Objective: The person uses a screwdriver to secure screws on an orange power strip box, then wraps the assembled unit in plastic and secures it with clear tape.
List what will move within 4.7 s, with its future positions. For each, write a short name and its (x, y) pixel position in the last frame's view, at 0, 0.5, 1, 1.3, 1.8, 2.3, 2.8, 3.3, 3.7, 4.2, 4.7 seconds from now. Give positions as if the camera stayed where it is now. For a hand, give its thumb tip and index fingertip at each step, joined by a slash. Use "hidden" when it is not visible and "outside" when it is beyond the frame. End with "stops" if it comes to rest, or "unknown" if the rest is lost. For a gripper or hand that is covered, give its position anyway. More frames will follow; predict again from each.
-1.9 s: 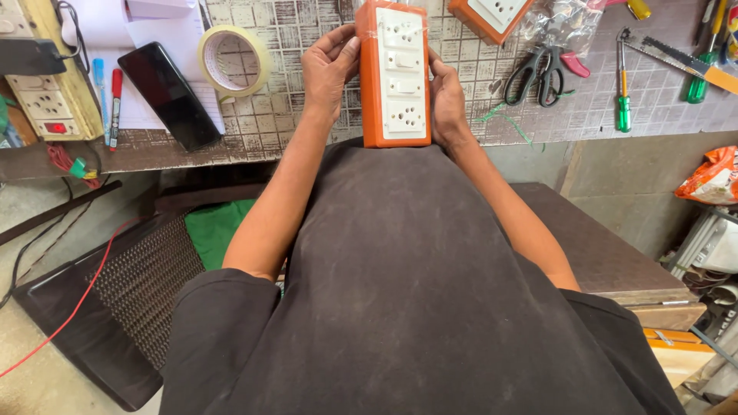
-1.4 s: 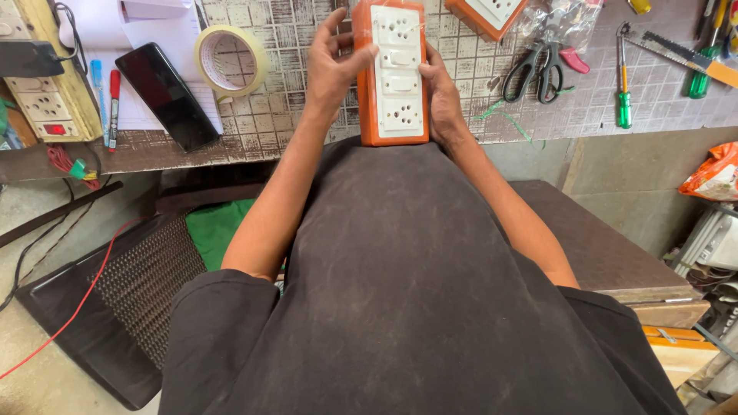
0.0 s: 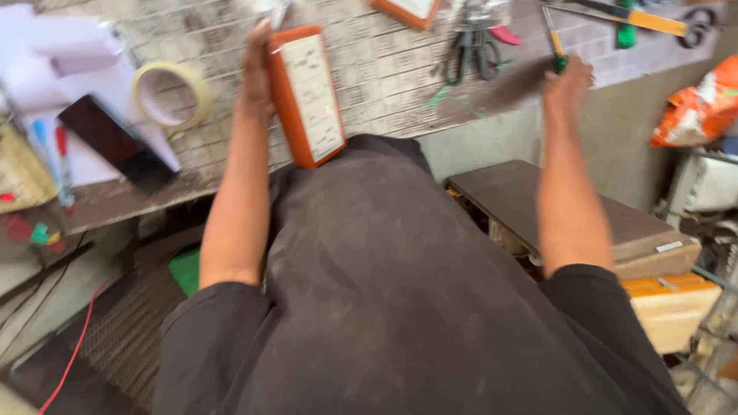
orange power strip box: (308, 97) (308, 100) (302, 110) stops
green-handled screwdriver with yellow shaft: (557, 48) (404, 105) (338, 83) (328, 78) (317, 83) (316, 86) (311, 89) (310, 95) (312, 93) (314, 94) (304, 90)
clear plastic bag: (277, 14) (292, 34) (284, 52) hidden hidden hidden hidden hidden hidden hidden hidden
left hand: (262, 28)/(304, 28) (276, 37)/(305, 43) (255, 48)/(290, 59) (258, 52)/(292, 57) (266, 55)/(296, 57) (268, 54)/(296, 58) (268, 54)/(297, 59) (269, 53)/(297, 58) (269, 53)/(297, 59) (270, 53)/(299, 61) (290, 58)/(314, 65)
right hand: (556, 70)/(576, 54) (436, 112)/(431, 97) (385, 94)/(390, 79) (380, 93)/(384, 78) (375, 90)/(381, 78) (374, 89)/(380, 77) (373, 90)/(378, 79) (371, 94)/(376, 83) (373, 92)/(378, 81) (375, 97)/(381, 84) (374, 85)/(382, 71)

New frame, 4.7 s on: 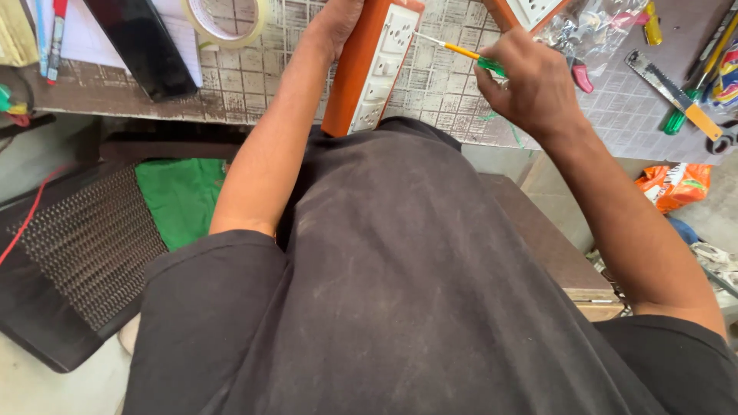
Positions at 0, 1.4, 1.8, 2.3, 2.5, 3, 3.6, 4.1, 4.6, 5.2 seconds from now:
green-handled screwdriver with yellow shaft: (469, 54) (478, 50) (477, 52) (483, 61) (481, 52) (497, 46) (456, 50) (453, 55) (452, 57) (456, 51)
left hand: outside/(405, 14) outside/(392, 10) outside/(392, 10) outside/(389, 8) outside/(391, 8) outside/(397, 7) outside/(406, 3) outside/(409, 0) outside outside
right hand: (479, 66)/(494, 54) (488, 64)/(502, 52) (487, 60)/(502, 55) (486, 72)/(501, 64) (489, 68)/(507, 56) (503, 58)/(511, 49) (470, 67)/(474, 52) (459, 67)/(469, 50) (460, 68)/(469, 56) (469, 57)/(485, 54)

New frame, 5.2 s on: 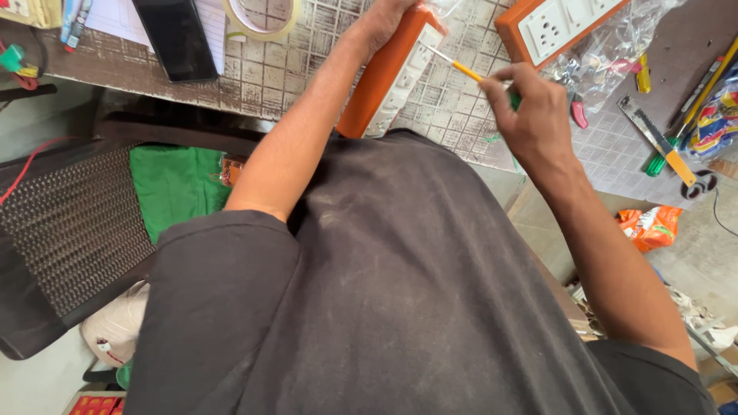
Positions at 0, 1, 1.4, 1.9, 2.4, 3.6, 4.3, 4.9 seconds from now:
green-handled screwdriver with yellow shaft: (473, 76) (471, 81) (471, 88) (466, 86) (467, 87) (474, 82) (485, 80) (494, 87)
clear plastic bag: (441, 10) (452, 0) outside (449, 0) outside (445, 18) (444, 13) outside
left hand: outside/(429, 22) outside/(431, 14) outside/(433, 12) (425, 1)/(433, 17) (429, 3)/(436, 14) outside/(439, 24) (431, 2)/(446, 22) outside/(426, 16)
right hand: (485, 83)/(499, 82) (485, 83)/(495, 90) (482, 94)/(498, 82) (475, 98)/(497, 85) (482, 96)/(498, 85) (479, 95)/(496, 87) (476, 96)/(498, 91) (500, 90)/(492, 97)

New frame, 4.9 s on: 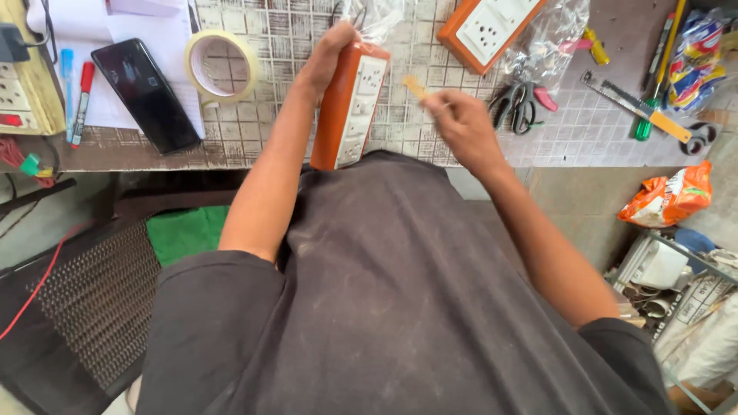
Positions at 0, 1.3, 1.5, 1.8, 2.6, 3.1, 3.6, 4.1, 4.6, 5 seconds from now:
orange power strip box: (351, 106) (444, 39) (434, 46) (427, 39) (423, 21) outside (354, 18) (358, 99) (370, 84) (380, 76)
green-handled screwdriver with yellow shaft: (424, 96) (544, 119) stops
clear plastic bag: (374, 22) outside outside outside outside outside (354, 3) (347, 54) (361, 46) (369, 43)
left hand: (354, 31)/(365, 45) (411, 15)/outside outside outside outside outside (365, 44)/(390, 41) (359, 92)/(347, 68) (352, 88)/(345, 84) (357, 72)/(352, 73)
right hand: (444, 95)/(440, 103) (442, 98)/(461, 65) (427, 110)/(475, 72) (434, 117)/(465, 89) (428, 105)/(451, 86) (410, 119)/(422, 70) (383, 107)/(394, 55) (382, 112)/(380, 100) (387, 78)/(386, 66) (404, 61)/(402, 69)

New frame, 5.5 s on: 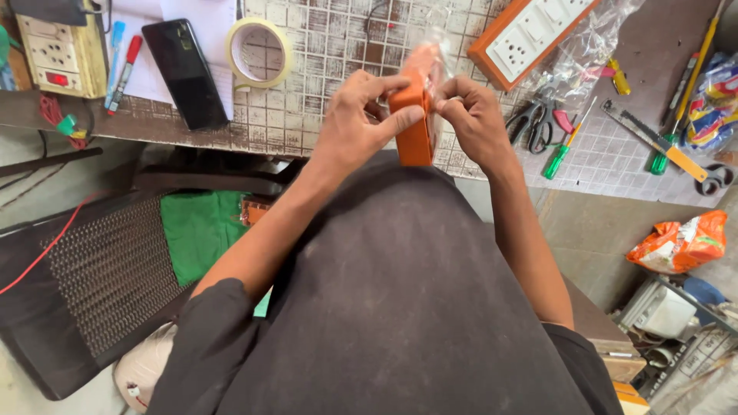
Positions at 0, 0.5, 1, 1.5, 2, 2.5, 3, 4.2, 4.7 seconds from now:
orange power strip box: (417, 110) (395, 135) (390, 102) (398, 106) (411, 128) (413, 123) (419, 113) (401, 106) (416, 104)
clear plastic bag: (427, 67) (393, 78) (385, 76) (390, 84) (412, 103) (415, 95) (417, 96) (397, 95) (399, 105)
left hand: (418, 117)/(404, 77) (394, 109)/(383, 100) (389, 134)/(390, 129) (385, 137)/(391, 127) (406, 136)/(398, 117) (421, 123)/(406, 121) (421, 147)/(407, 137) (387, 144)/(385, 138) (397, 115)/(395, 38)
right hand: (440, 104)/(439, 108) (403, 116)/(411, 111) (411, 133)/(416, 121) (437, 124)/(437, 116) (440, 120)/(436, 133) (428, 137)/(445, 130) (450, 142)/(449, 125) (422, 162)/(434, 127) (454, 89)/(463, 99)

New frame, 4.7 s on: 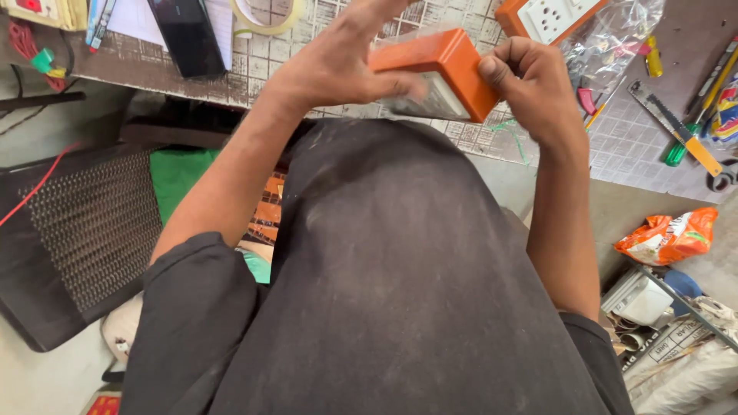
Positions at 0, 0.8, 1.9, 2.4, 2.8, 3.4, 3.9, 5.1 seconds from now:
orange power strip box: (436, 75) (400, 53) (398, 55) (397, 58) (397, 60) (401, 53) stops
clear plastic bag: (417, 75) (400, 49) (398, 52) (398, 54) (398, 56) (403, 43) stops
left hand: (418, 87)/outside outside/(386, 6) unknown
right hand: (481, 60)/(488, 73) outside outside unknown

